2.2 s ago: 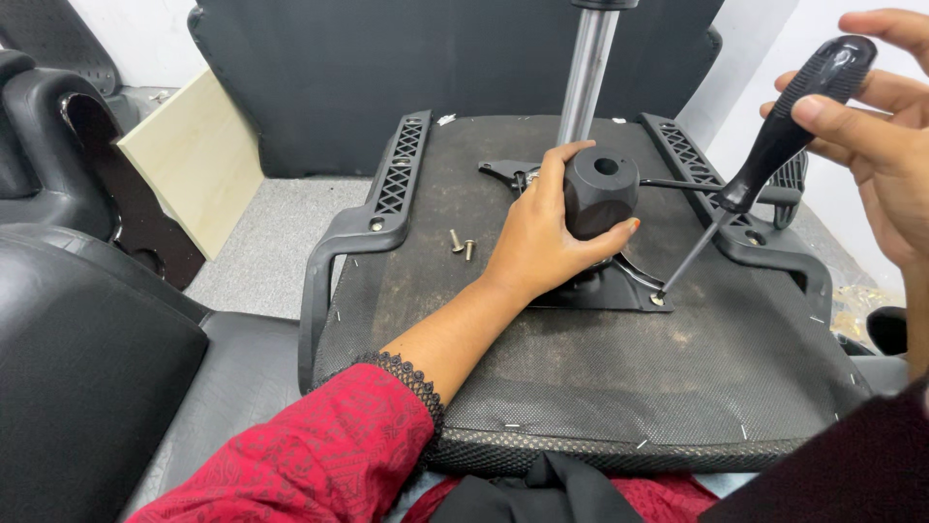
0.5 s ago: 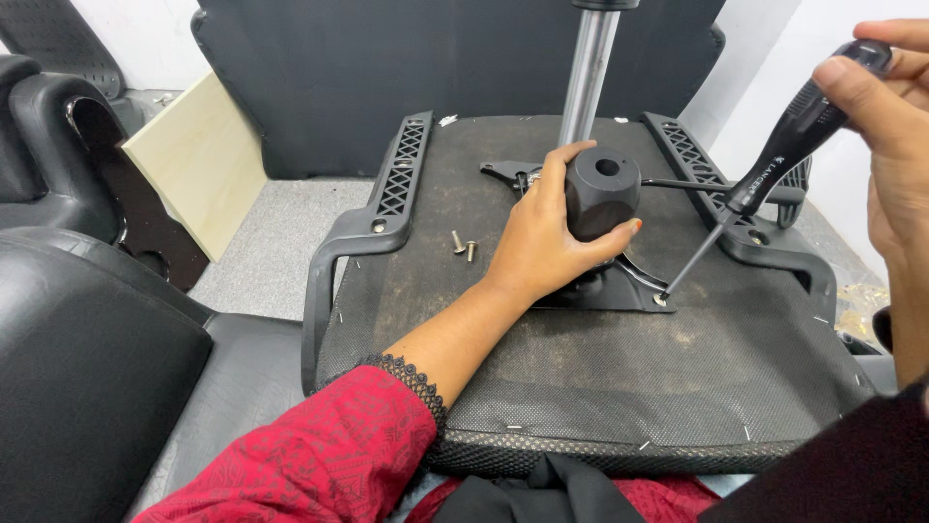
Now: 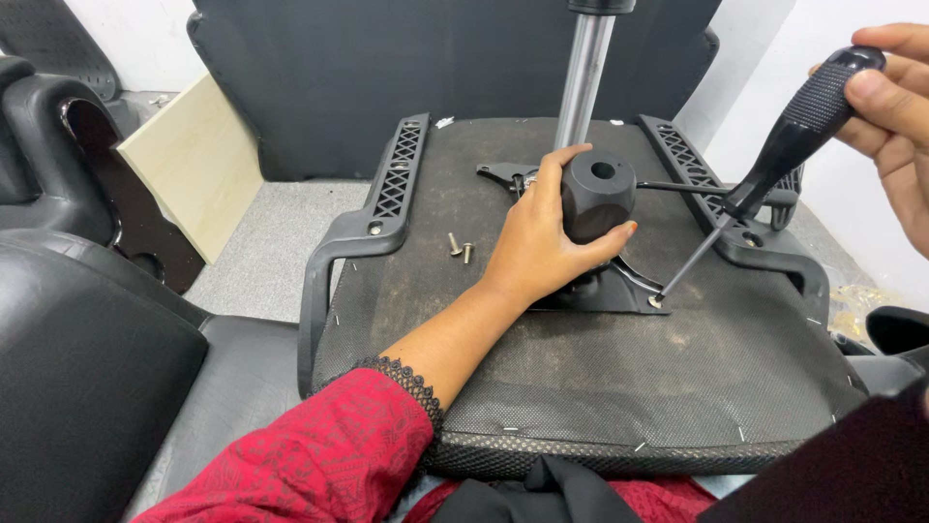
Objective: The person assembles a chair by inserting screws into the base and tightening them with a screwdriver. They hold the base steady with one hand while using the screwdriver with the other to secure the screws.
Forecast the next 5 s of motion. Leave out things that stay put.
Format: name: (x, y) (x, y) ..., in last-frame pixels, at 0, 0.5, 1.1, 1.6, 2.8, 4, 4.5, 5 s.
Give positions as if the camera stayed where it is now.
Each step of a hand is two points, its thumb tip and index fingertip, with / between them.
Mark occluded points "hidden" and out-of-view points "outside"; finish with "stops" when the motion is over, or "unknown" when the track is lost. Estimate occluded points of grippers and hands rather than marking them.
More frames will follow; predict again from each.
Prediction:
black-handled screwdriver: (764, 174) (750, 168) (746, 167) (743, 167) (765, 174) (759, 169) stops
right hand: (862, 84)/(858, 41) (793, 78)/(827, 31) (818, 74)/(827, 50) (842, 60)/(824, 31) (805, 114)/(855, 55) (853, 84)/(844, 40) (821, 89)/(841, 34) (824, 89)/(843, 41)

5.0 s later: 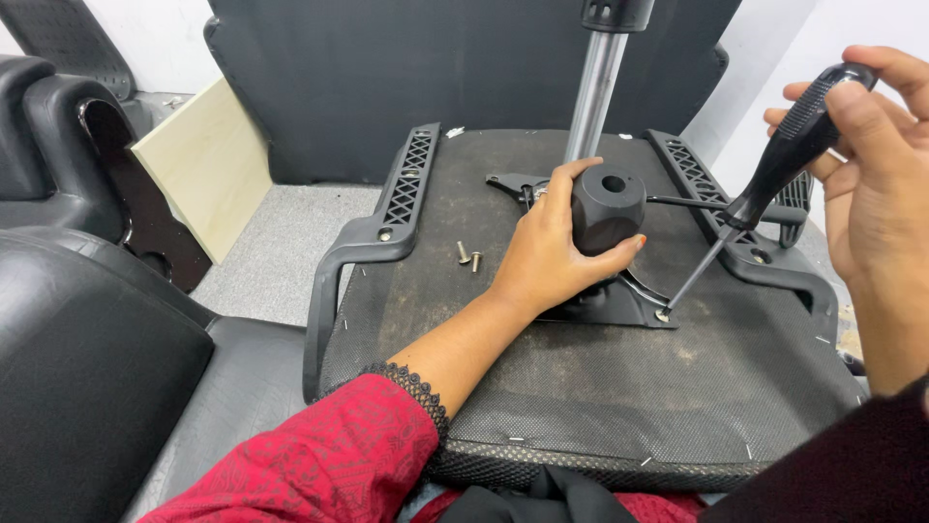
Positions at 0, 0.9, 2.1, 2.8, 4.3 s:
black-handled screwdriver: (764, 189) (755, 191) (769, 190) (814, 221) (799, 234)
left hand: (640, 243)/(595, 160) (638, 242)/(592, 158) (644, 240)/(599, 153) (657, 321)/(664, 315) (645, 261)/(656, 177)
right hand: (833, 112)/(852, 66) (815, 85)/(844, 52) (903, 83)/(881, 55) (851, 183)/outside (831, 188)/(925, 172)

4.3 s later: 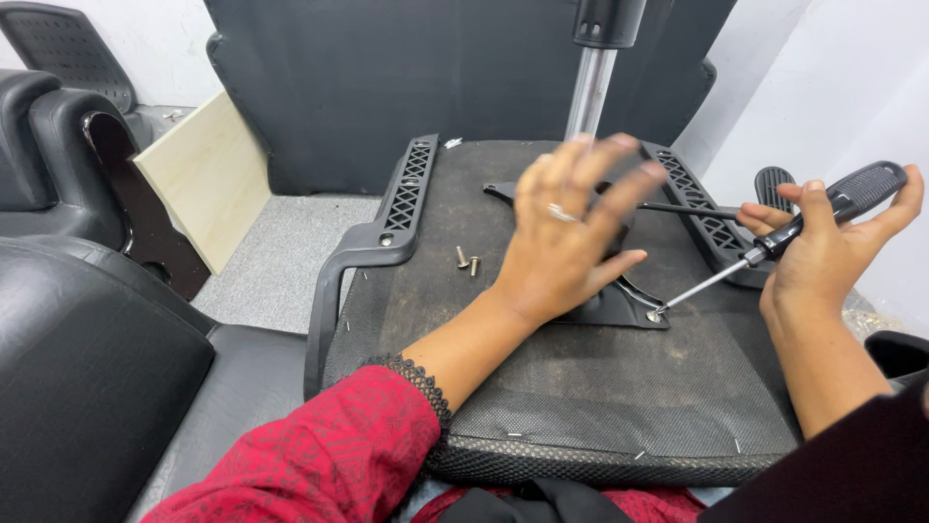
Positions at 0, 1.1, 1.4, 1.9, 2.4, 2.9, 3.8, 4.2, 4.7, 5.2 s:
black-handled screwdriver: (784, 237) (777, 241) (789, 243) (743, 237) (694, 263) (682, 265) stops
black chair base mechanism with knob and gas cylinder: (607, 240) (597, 222) (598, 228) (596, 227) (595, 228) (597, 225) (597, 222) stops
left hand: (635, 260)/(643, 178) (635, 244)/(585, 156) (633, 252)/(587, 164) (633, 250)/(586, 160) (632, 252)/(585, 163) (635, 250)/(588, 160) (636, 246)/(586, 156) (638, 243)/(586, 154) stops
right hand: (812, 193)/(900, 177) (820, 213)/(900, 206) (851, 208)/(891, 213) (772, 216)/(870, 207) (702, 282)/(731, 270) (665, 313)/(669, 277) (659, 323)/(678, 280) (664, 322)/(699, 289) (670, 313)/(702, 286) (669, 316)/(687, 276)

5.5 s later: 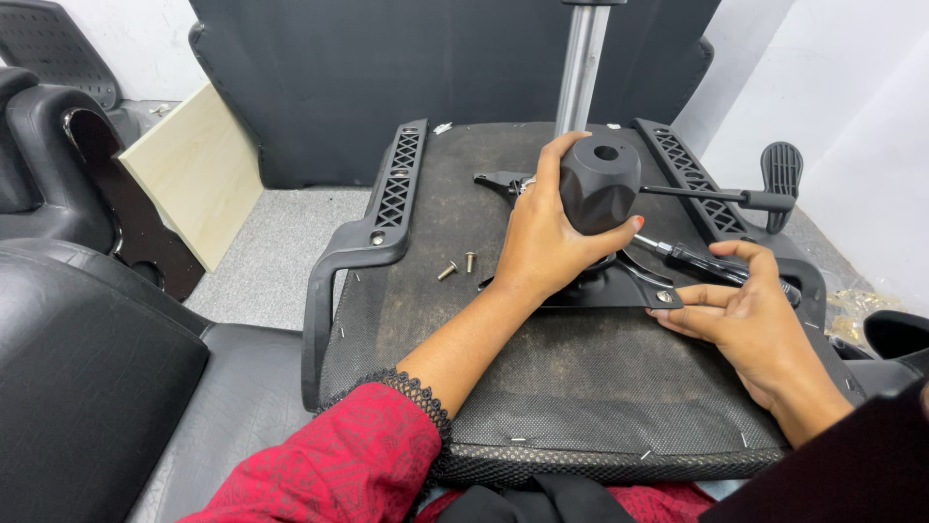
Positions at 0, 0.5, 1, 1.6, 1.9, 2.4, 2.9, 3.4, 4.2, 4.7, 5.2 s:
black chair base mechanism with knob and gas cylinder: (595, 203) (598, 205) (599, 208) (597, 206) (597, 207) (599, 209) (600, 209) (598, 209) (600, 212) (596, 224) (596, 226)
left hand: (642, 224)/(583, 133) (642, 226)/(584, 133) (642, 225)/(585, 136) (641, 225)/(582, 136) (640, 224)/(581, 138) (642, 228)/(584, 135) (643, 229)/(584, 136) (639, 228)/(582, 136) (644, 232)/(587, 139) (635, 249)/(584, 158) (633, 250)/(586, 158)
right hand: (676, 307)/(716, 253) (663, 317)/(708, 263) (674, 314)/(719, 278) (677, 314)/(711, 277) (676, 314)/(711, 276) (675, 322)/(671, 272) (663, 313)/(673, 286) (682, 263)/(700, 238) (693, 270)/(697, 246) (681, 276)/(693, 244) (683, 273)/(691, 246)

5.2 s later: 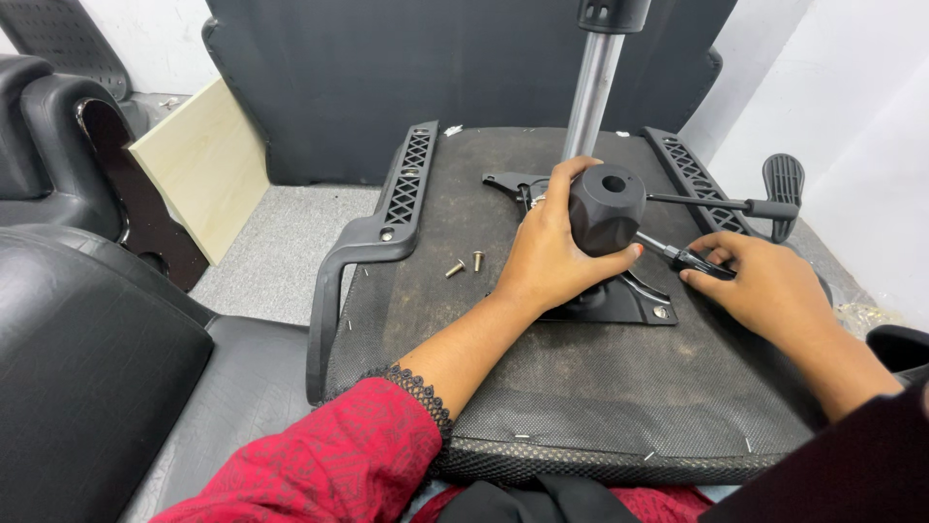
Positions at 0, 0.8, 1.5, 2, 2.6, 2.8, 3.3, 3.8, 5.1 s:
black-handled screwdriver: (700, 264) (697, 268) (703, 265) (695, 261) (696, 264) (715, 276) (727, 198) (701, 197) (678, 210)
black chair base mechanism with knob and gas cylinder: (602, 228) (610, 203) (605, 208) (606, 226) (603, 227) (603, 227) (601, 229) (596, 230) (588, 227)
left hand: (638, 252)/(594, 162) (655, 221)/(600, 135) (649, 224)/(595, 136) (647, 245)/(600, 157) (643, 250)/(598, 162) (626, 210)/(596, 155) (554, 177)/(549, 164) (552, 176)/(563, 176) (524, 181)/(528, 176)
right hand: (686, 277)/(695, 250) (688, 276)/(695, 249) (689, 274)/(696, 251) (689, 274)/(696, 248) (684, 277)/(698, 250) (711, 289)/(712, 274) (689, 218)/(702, 192) (658, 202)/(679, 210) (648, 207)/(680, 199)

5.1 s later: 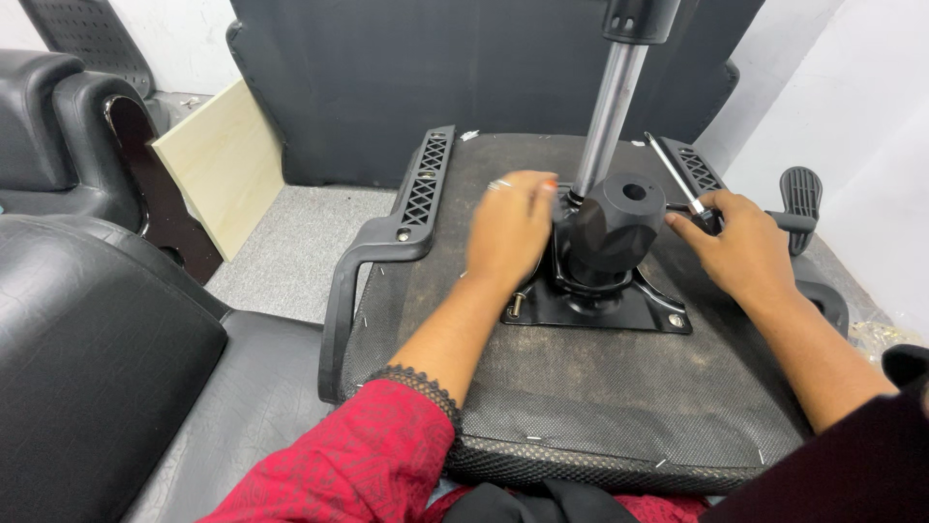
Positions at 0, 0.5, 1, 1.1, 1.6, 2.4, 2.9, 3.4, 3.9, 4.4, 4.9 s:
black-handled screwdriver: (705, 218) (705, 218) (706, 214) (706, 213) (707, 214) (706, 213) (700, 211) (701, 210) (701, 210) (686, 236) (760, 221)
silver screw: (496, 262) (496, 262) hidden hidden hidden hidden hidden hidden hidden hidden (523, 222)
left hand: (546, 186)/(548, 181) (513, 261)/(491, 251) (534, 230)/(531, 230) (535, 228)/(536, 228) (540, 227)/(543, 226) (541, 228)/(543, 227) (539, 230)/(542, 231) (538, 231)/(543, 226) (538, 231)/(542, 231) (537, 221)/(541, 213) (526, 204)/(529, 193)
right hand: (668, 217)/(700, 210) (668, 224)/(696, 220) (669, 210)/(699, 222) (669, 211)/(700, 223) (671, 212)/(700, 220) (669, 211)/(698, 218) (670, 212)/(697, 216) (670, 211)/(696, 213) (668, 212)/(696, 213) (665, 240)/(706, 199) (749, 232)/(766, 216)

